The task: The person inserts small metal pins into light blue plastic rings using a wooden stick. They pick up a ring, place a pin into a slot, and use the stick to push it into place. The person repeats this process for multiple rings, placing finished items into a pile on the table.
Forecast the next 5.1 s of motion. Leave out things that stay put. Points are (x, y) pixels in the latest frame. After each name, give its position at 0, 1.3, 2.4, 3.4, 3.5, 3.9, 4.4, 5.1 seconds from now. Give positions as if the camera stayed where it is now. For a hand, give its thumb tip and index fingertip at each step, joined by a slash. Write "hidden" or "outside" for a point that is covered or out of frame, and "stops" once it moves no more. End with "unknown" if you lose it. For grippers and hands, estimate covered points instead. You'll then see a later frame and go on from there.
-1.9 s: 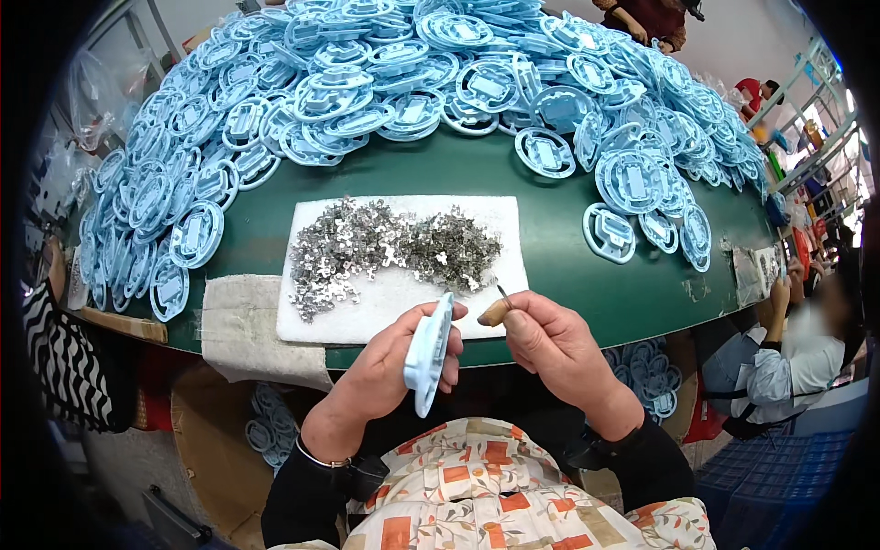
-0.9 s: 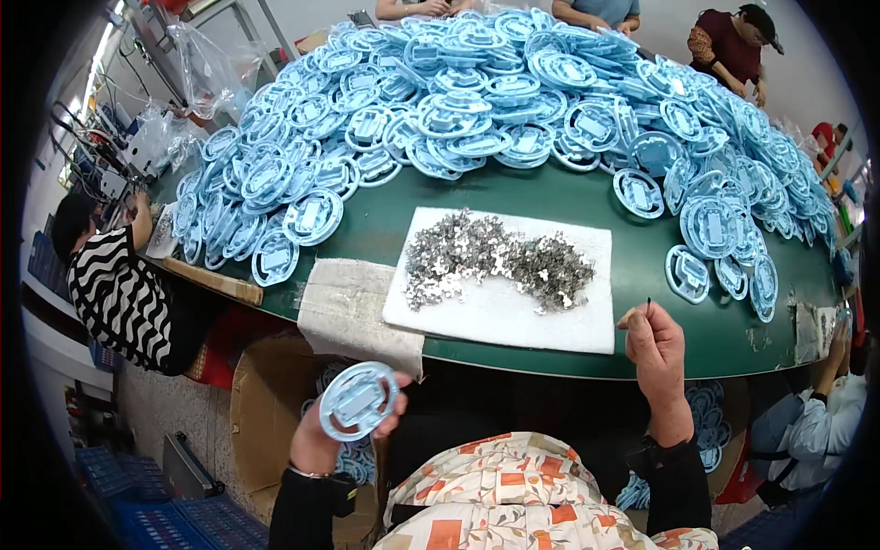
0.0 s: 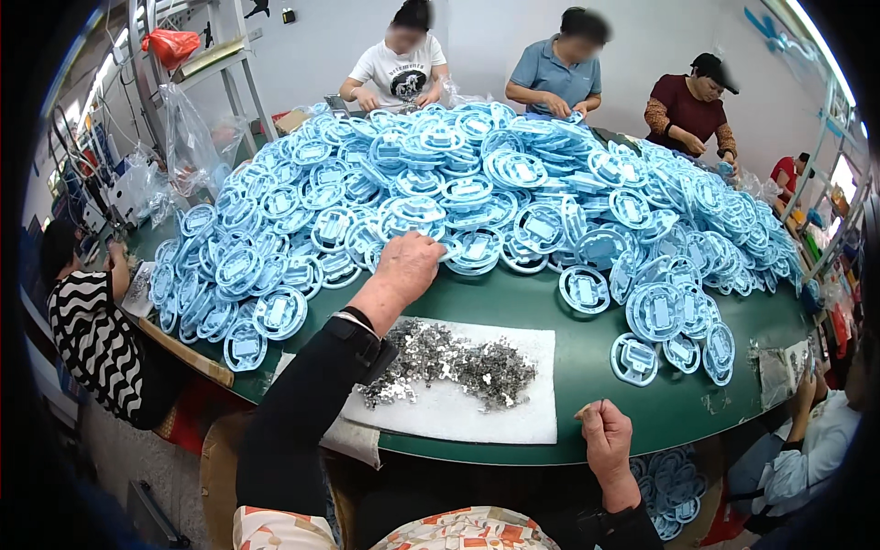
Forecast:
light blue plastic ring: (430, 250) (465, 479) (440, 470) (466, 462) (468, 460) (467, 443) stops
thin metal stick tool: (601, 407) (526, 425) (479, 407) (511, 405) (513, 405) (520, 426) (498, 429) (487, 428)
small metal pin clip: hidden hidden (457, 426) (491, 419) (494, 417) (497, 431) (486, 427) hidden
left hand: (439, 259)/(439, 253) (456, 451)/(473, 453) (449, 426)/(452, 426) (482, 419)/(478, 422) (480, 418)/(478, 419) (463, 408)/(469, 408) (469, 416)/(469, 405) (461, 411)/(466, 404)
right hand: (587, 408)/(581, 421) (502, 428)/(500, 414) (465, 427)/(470, 426) (499, 424)/(501, 424) (503, 421)/(504, 421) (505, 437)/(510, 431) (494, 435)/(500, 429) (511, 448)/(487, 417)

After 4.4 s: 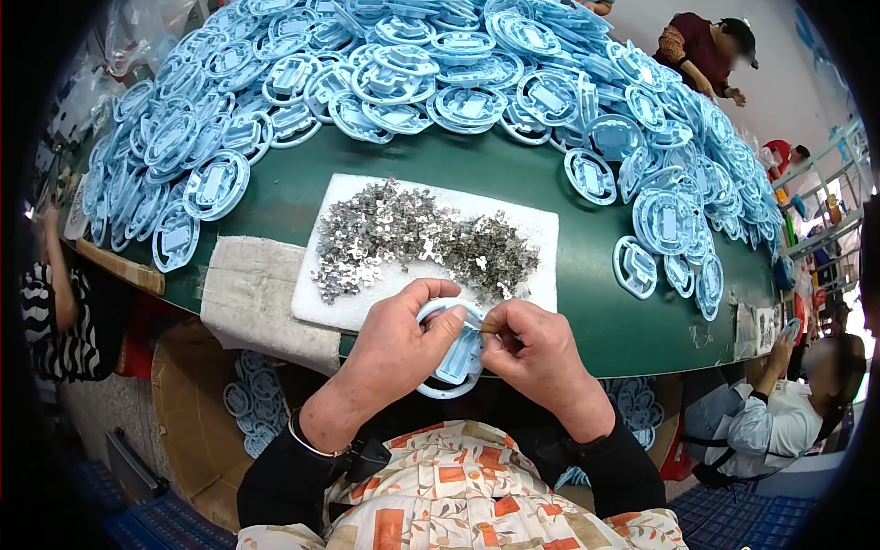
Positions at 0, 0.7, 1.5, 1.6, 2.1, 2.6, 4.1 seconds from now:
light blue plastic ring: (448, 349) (453, 348) (452, 348) (457, 351) (481, 370) (434, 352) (472, 333)
thin metal stick tool: (492, 333) (478, 331) (508, 324) (507, 317) (521, 321) (453, 381) (522, 309)
left hand: (456, 314)/(453, 298) (445, 307)/(449, 297) (443, 304)/(456, 292) (445, 305)/(462, 292) (455, 350)/(482, 302) (437, 324)/(473, 303) (472, 325)/(459, 294)
right hand: (487, 341)/(496, 333) (504, 357)/(481, 317) (504, 347)/(498, 308) (498, 339)/(496, 308) (519, 341)/(496, 329) (462, 388)/(451, 343) (519, 334)/(521, 331)

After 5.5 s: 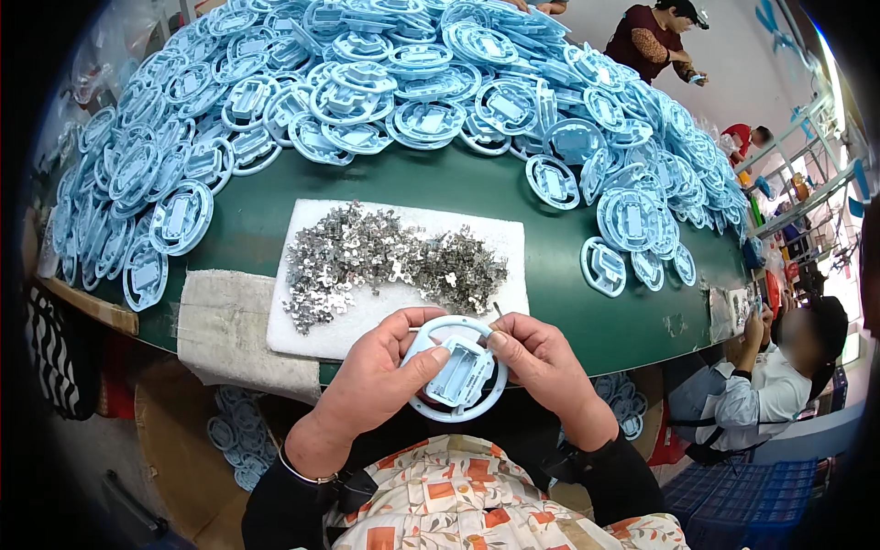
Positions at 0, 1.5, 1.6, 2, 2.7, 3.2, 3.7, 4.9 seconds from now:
light blue plastic ring: (455, 368) (439, 402) (441, 406) (399, 416) (390, 413) (410, 419) (417, 374) (424, 379)
thin metal stick tool: (499, 312) (480, 320) (480, 321) (370, 301) (395, 308) (476, 329) (503, 335) (454, 363)
small metal pin clip: hidden hidden hidden (352, 301) (374, 312) (418, 347) (452, 346) hidden
left hand: (448, 353)/(447, 318) (423, 389)/(427, 345) (425, 392)/(426, 348) (381, 396)/(392, 367) (364, 349)/(384, 340) (404, 344)/(419, 345) (402, 344)/(416, 323) (400, 333)/(417, 320)
right hand: (490, 337)/(483, 344) (492, 319)/(481, 311) (482, 320)/(473, 309) (373, 310)/(370, 296) (389, 318)/(395, 309) (424, 345)/(419, 336) (462, 345)/(465, 346) (456, 379)/(437, 335)

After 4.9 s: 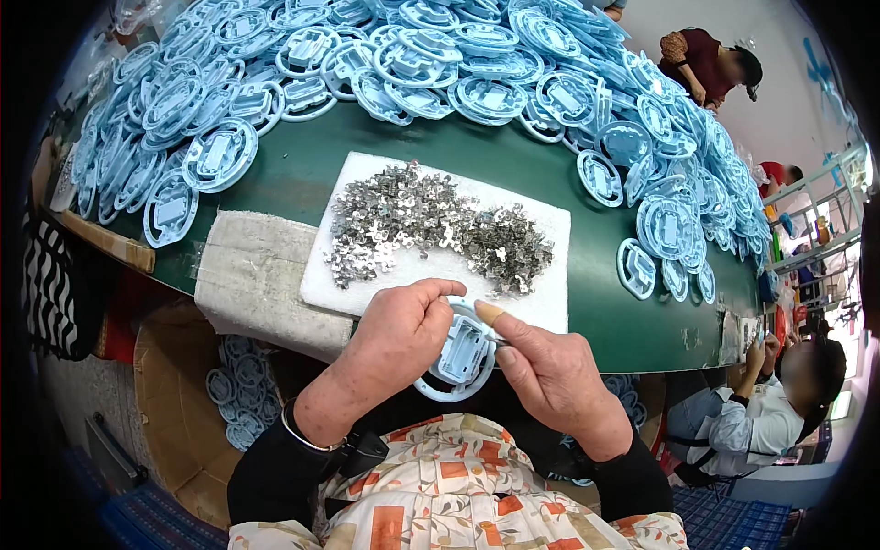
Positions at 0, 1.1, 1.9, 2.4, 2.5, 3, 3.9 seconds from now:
light blue plastic ring: (457, 352) (456, 351) (500, 372) (460, 340) (465, 344) (318, 384) hidden
thin metal stick tool: (495, 338) hidden (537, 319) (533, 305) (528, 303) (580, 300) (591, 310)
left hand: (440, 302)/(457, 291) (443, 299)/(456, 292) (477, 351)/(504, 308) (472, 328)/(511, 305) (472, 336)/(509, 314) (297, 344)/(391, 357) (457, 149)/(458, 129)
right hand: (495, 354)/(482, 308) (513, 361)/(493, 329) (539, 337)/(521, 352) (511, 340)/(523, 317) (502, 339)/(523, 318) (553, 318)/(548, 324) (577, 310)/(568, 320)

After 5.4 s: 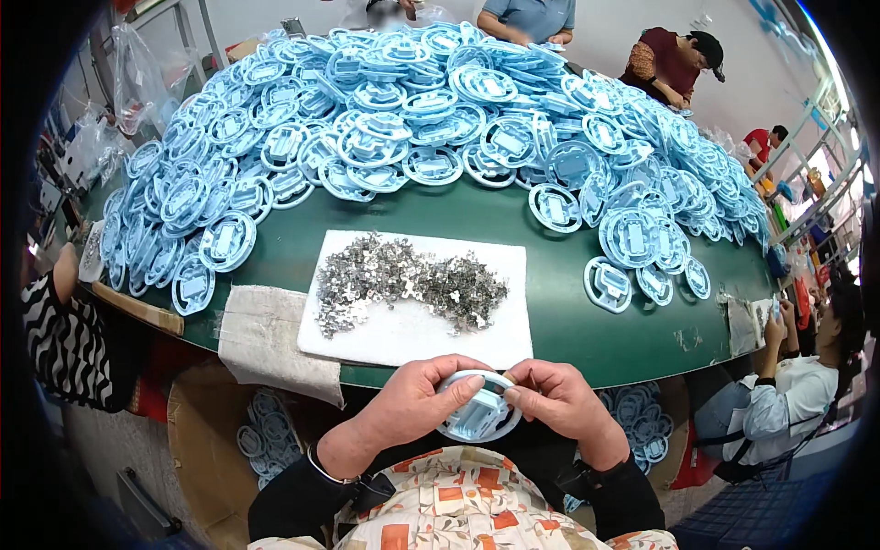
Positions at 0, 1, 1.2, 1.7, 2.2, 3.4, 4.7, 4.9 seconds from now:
light blue plastic ring: (477, 406) (399, 404) (407, 404) (405, 372) (425, 388) (431, 350) (446, 362) (446, 363)
thin metal stick tool: hidden (418, 324) (444, 338) (448, 315) (459, 320) (516, 348) (482, 346) (475, 348)
small metal pin clip: hidden (404, 323) (417, 343) (430, 315) (426, 327) (485, 349) (469, 347) (459, 350)
left hand: (478, 381)/(487, 371) (403, 357)/(421, 364) (412, 348)/(425, 357) (402, 312)/(406, 318) (416, 333)/(421, 336) (398, 320)/(411, 311) (446, 356)/(441, 331) (447, 358)/(442, 335)
right hand: (512, 386)/(503, 384) (425, 339)/(417, 324) (439, 350)/(426, 337) (447, 323)/(441, 312) (442, 336)/(441, 329) (495, 357)/(494, 353) (484, 357)/(484, 344) (484, 355)/(482, 342)

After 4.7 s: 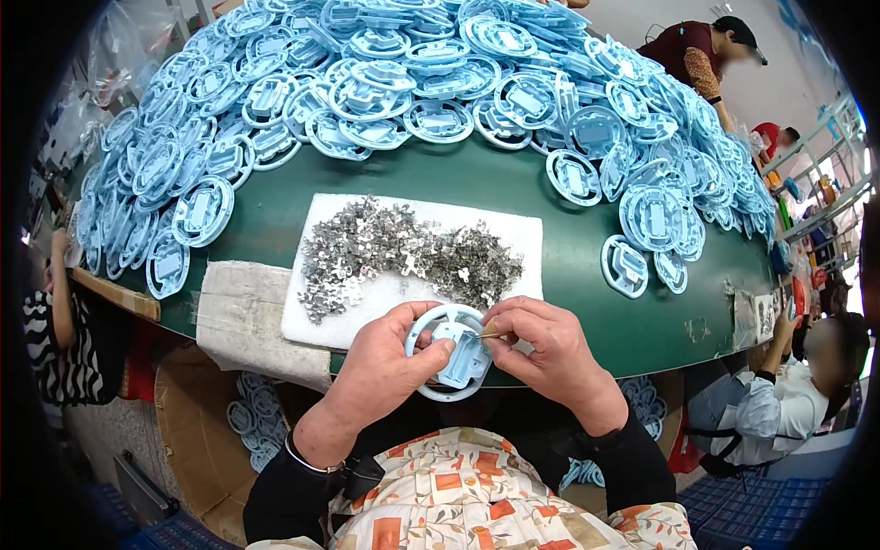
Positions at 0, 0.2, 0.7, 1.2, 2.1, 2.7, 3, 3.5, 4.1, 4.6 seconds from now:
light blue plastic ring: (450, 352) (449, 353) (453, 353) (457, 355) (412, 358) (464, 366) (460, 403) (435, 403) (437, 398) (456, 388)
thin metal stick tool: (491, 335) (483, 338) (486, 342) (510, 307) (467, 355) (470, 345) (472, 341) (474, 334) (476, 330) (507, 304)
small metal pin clip: hidden hidden hidden hidden hidden hidden hidden hidden (456, 329) (473, 336)
left hand: (450, 346)/(443, 314) (450, 347)/(444, 318) (451, 343)/(444, 316) (449, 350)/(447, 316) (399, 320)/(453, 320) (434, 348)/(442, 320) (450, 383)/(454, 365) (433, 357)/(445, 360) (445, 340)/(448, 348) (462, 343)/(462, 340)
right hand: (493, 347)/(494, 333) (492, 346)/(492, 331) (500, 352)/(487, 329) (503, 339)/(498, 321) (471, 368)/(452, 328) (475, 411)/(476, 379) (497, 408)/(488, 400) (478, 334)/(474, 321) (477, 334)/(473, 323) (487, 337)/(487, 328)

